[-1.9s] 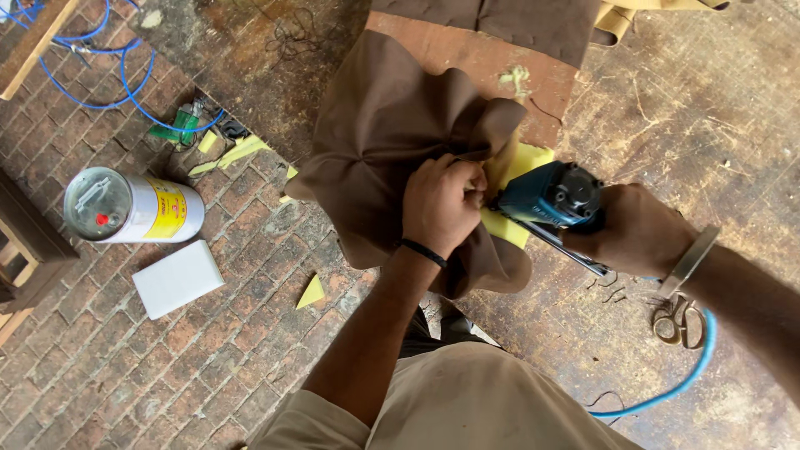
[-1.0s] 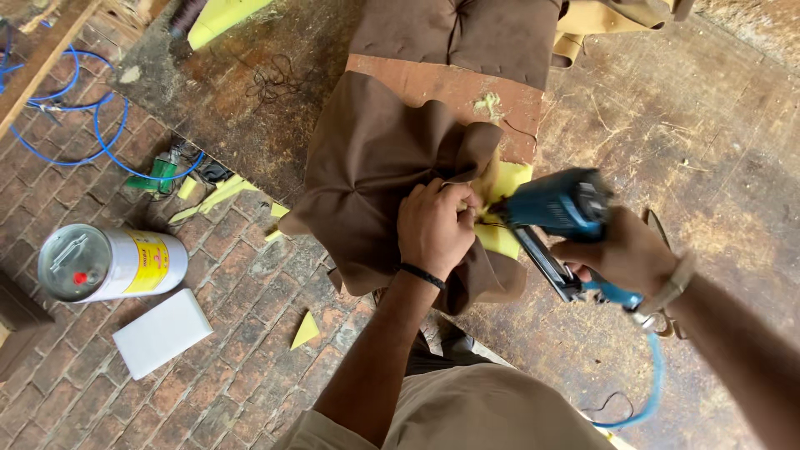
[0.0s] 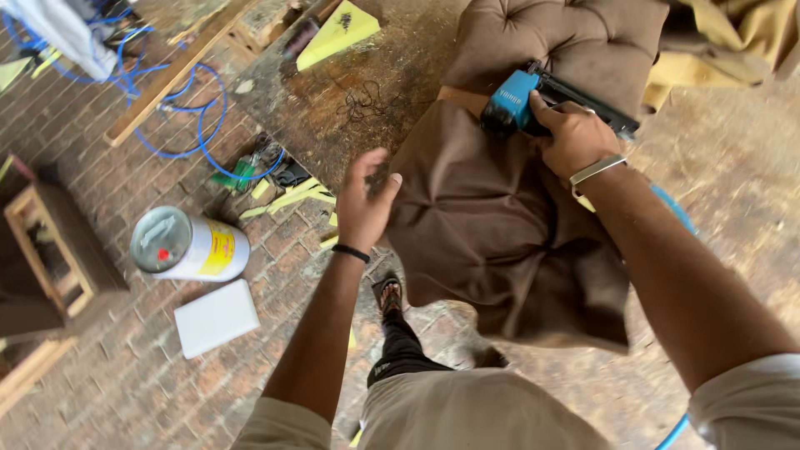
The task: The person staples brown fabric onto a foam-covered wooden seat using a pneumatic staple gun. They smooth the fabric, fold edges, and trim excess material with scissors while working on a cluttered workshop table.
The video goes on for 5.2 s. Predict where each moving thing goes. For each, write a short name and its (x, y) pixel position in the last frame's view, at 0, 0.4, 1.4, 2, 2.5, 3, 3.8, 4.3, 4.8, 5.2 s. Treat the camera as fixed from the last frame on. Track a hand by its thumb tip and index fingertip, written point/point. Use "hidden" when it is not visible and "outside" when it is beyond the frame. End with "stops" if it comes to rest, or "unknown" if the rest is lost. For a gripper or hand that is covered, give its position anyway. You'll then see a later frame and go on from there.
blue pneumatic staple gun: (540, 106) (548, 134) (548, 134) (548, 134) (548, 134) (548, 134) (543, 180) (533, 234) (530, 239) (553, 223)
brown fabric with tan backing: (500, 231) (497, 243) (541, 286) (525, 288) (537, 287) (512, 289) (531, 282) (529, 279) (526, 285) (526, 285)
left hand: (398, 178)/(381, 156) (388, 191)/(395, 185) (448, 228)/(440, 236) (417, 196)/(420, 215) (425, 199)/(428, 215) (443, 235)/(444, 225) (443, 223)/(438, 210) (441, 225)/(441, 209) (443, 200)/(448, 193) (438, 202)/(450, 190)
right hand: (535, 148)/(535, 98) (460, 237)/(477, 216) (529, 249)/(527, 238) (454, 244)/(465, 232) (459, 250)/(455, 237) (488, 198)/(484, 194) (546, 223)/(575, 220) (546, 277)/(571, 271) (535, 272)/(558, 275) (562, 258)/(578, 248)

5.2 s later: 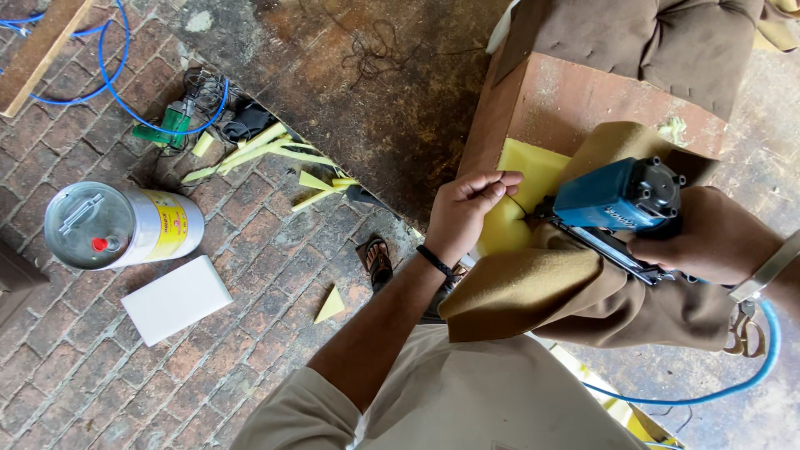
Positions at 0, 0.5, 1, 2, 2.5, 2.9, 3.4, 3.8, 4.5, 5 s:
blue pneumatic staple gun: (615, 206) (595, 217) (599, 219) (753, 326) (666, 276) (798, 361) stops
brown fabric with tan backing: (588, 275) (588, 275) (588, 275) (588, 275) (568, 232) (480, 206) (548, 222) (549, 193) (568, 196) (519, 253)
left hand: (502, 189)/(516, 175) (503, 187)/(517, 176) (503, 188)/(517, 175) (526, 195)/(538, 191) (556, 288)/(556, 237) (326, 182)/(320, 177) (513, 293)/(494, 302) (585, 292)/(558, 258) (553, 299)/(537, 299) (654, 205)/(691, 167)
right hand: (633, 246)/(644, 233) (614, 260)/(637, 257) (614, 265)/(635, 259) (693, 335)/(711, 326) (638, 290)/(655, 268) (647, 343)/(665, 322) (535, 319)/(572, 258) (602, 247)/(636, 167) (642, 344)/(625, 332) (614, 299)/(603, 288)

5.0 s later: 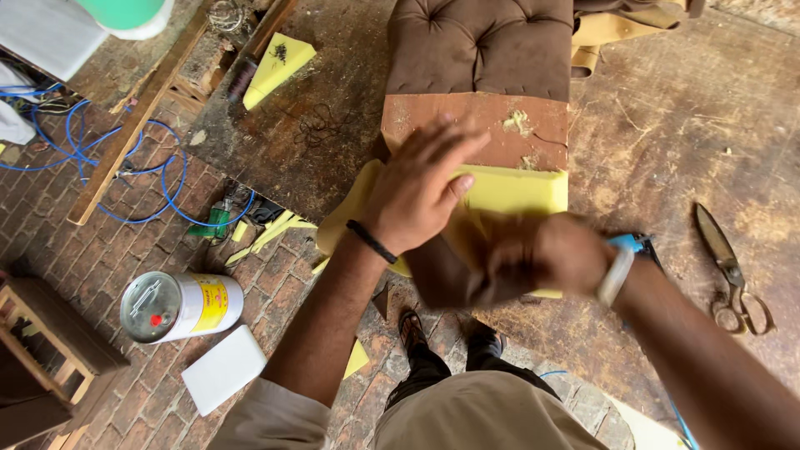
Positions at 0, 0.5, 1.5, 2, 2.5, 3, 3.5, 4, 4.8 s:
blue pneumatic staple gun: (632, 247) (632, 247) (632, 247) (632, 247) (632, 247) (632, 247) (632, 247) (632, 247) (621, 326)
brown fabric with tan backing: (450, 256) (463, 251) (488, 211) (469, 199) (501, 179) (485, 197) (498, 203) (496, 204) (513, 217)
left hand: (471, 174)/(481, 137) (434, 243)/(442, 233) (370, 202)/(374, 201) (457, 256)/(451, 254) (455, 272)/(452, 272) (452, 295)/(451, 295) (464, 270)/(476, 260) (467, 271)/(469, 262) (468, 279)/(471, 273)
right hand: (515, 275)/(499, 266) (490, 228)/(479, 218) (495, 278)/(488, 253) (504, 215)/(510, 199) (649, 160)/(640, 160) (472, 272)/(473, 263) (466, 275)/(489, 272) (540, 327)/(539, 323) (603, 336)/(641, 333)

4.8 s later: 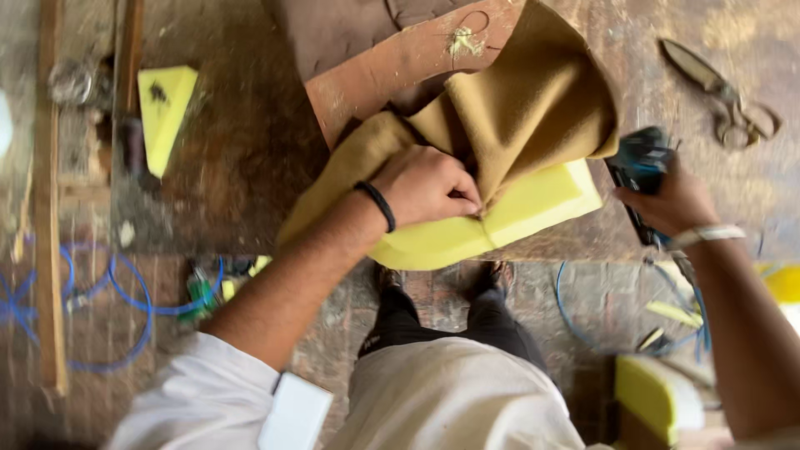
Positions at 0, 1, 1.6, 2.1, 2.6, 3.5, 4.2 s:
blue pneumatic staple gun: (644, 172) (577, 259) (569, 260) (582, 290) (573, 276) (567, 279) (696, 217)
brown fabric with tan backing: (481, 125) (537, 165) (535, 158) (520, 153) (520, 160) (520, 163) (489, 144)
left hand: (473, 210)/(472, 203) (517, 218)/(515, 225) (517, 216)/(518, 219) (505, 222)/(501, 213) (501, 226)/(500, 217) (506, 232)/(507, 220) (490, 188)/(487, 175)
right hand: (617, 193)/(650, 171) (580, 306)/(605, 336) (564, 311)/(585, 328) (554, 324)/(555, 302) (561, 325)/(578, 343) (558, 327)/(581, 332) (680, 246)/(701, 226)

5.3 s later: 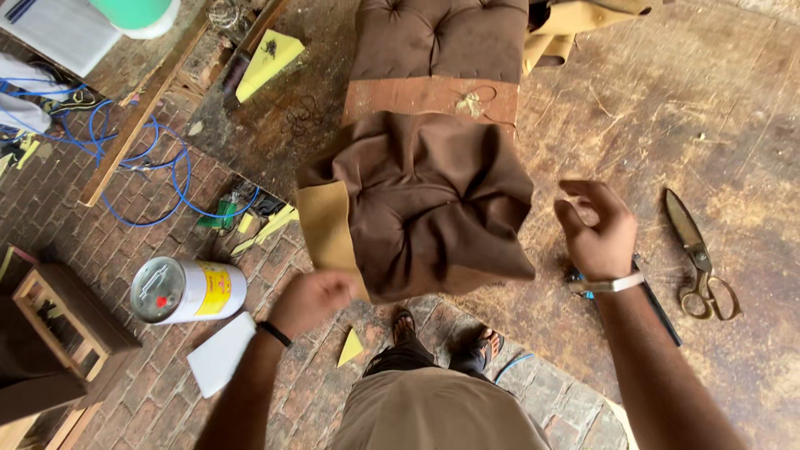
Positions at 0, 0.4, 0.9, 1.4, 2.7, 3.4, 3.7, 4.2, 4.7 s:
blue pneumatic staple gun: (612, 285) (612, 285) (612, 285) (612, 285) (612, 285) (622, 315) (617, 322) (480, 281) (479, 292)
brown fabric with tan backing: (425, 206) (418, 230) (410, 250) (417, 246) (427, 256) (410, 253) stops
dark tufting thread: hidden hidden (431, 188) (463, 176) (437, 196) (430, 193) (443, 205) (446, 216) (445, 217)
left hand: (353, 292)/(354, 288) (391, 154)/(395, 129) (403, 186)/(430, 185) (447, 188)/(453, 186) (443, 192)/(443, 194) (436, 186)/(435, 187) (450, 197)/(449, 200) (459, 210)/(456, 212) (456, 217)/(457, 212)
right hand: (565, 202)/(564, 185) (421, 178)/(424, 106) (435, 230)/(442, 220) (455, 202)/(458, 187) (607, 281)/(601, 269) (597, 320)/(646, 316) (566, 320)/(587, 331) (445, 294)/(452, 317) (442, 301)/(455, 311)

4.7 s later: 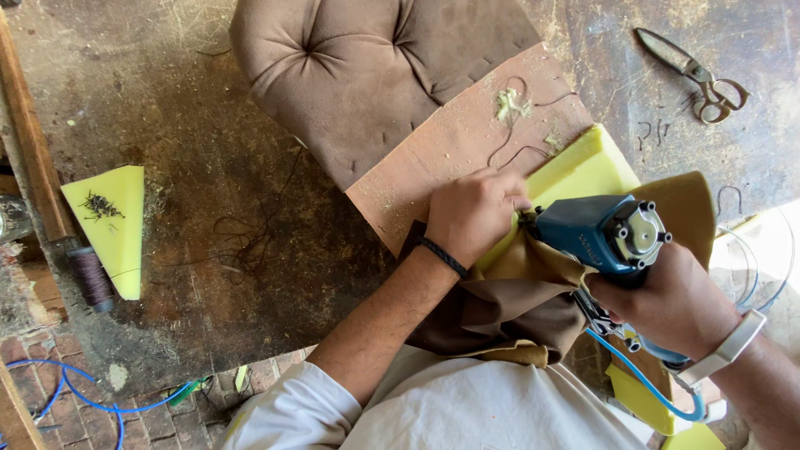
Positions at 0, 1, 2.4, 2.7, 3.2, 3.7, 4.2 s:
blue pneumatic staple gun: (600, 244) (596, 246) (594, 237) (713, 154) (641, 138) (640, 149) (640, 149)
large metal scissors: (695, 75) (695, 75) (695, 75) (695, 75) (695, 75) (653, 52) (582, 134)
dark tufting thread: (520, 209) (512, 204) (509, 199) (488, 184) (462, 162) (466, 164) (457, 153)
left hand: (526, 198)/(520, 192) (522, 182)/(504, 171) (519, 171)/(501, 166) (506, 164)/(483, 156) (459, 131)/(455, 125) (454, 126)/(455, 116) (439, 110)/(444, 100)
right hand: (591, 285)/(605, 281) (595, 295)/(601, 279) (592, 282)/(608, 277) (671, 172)/(686, 198) (626, 128)/(637, 98) (639, 90)/(653, 87) (615, 167)/(604, 124)

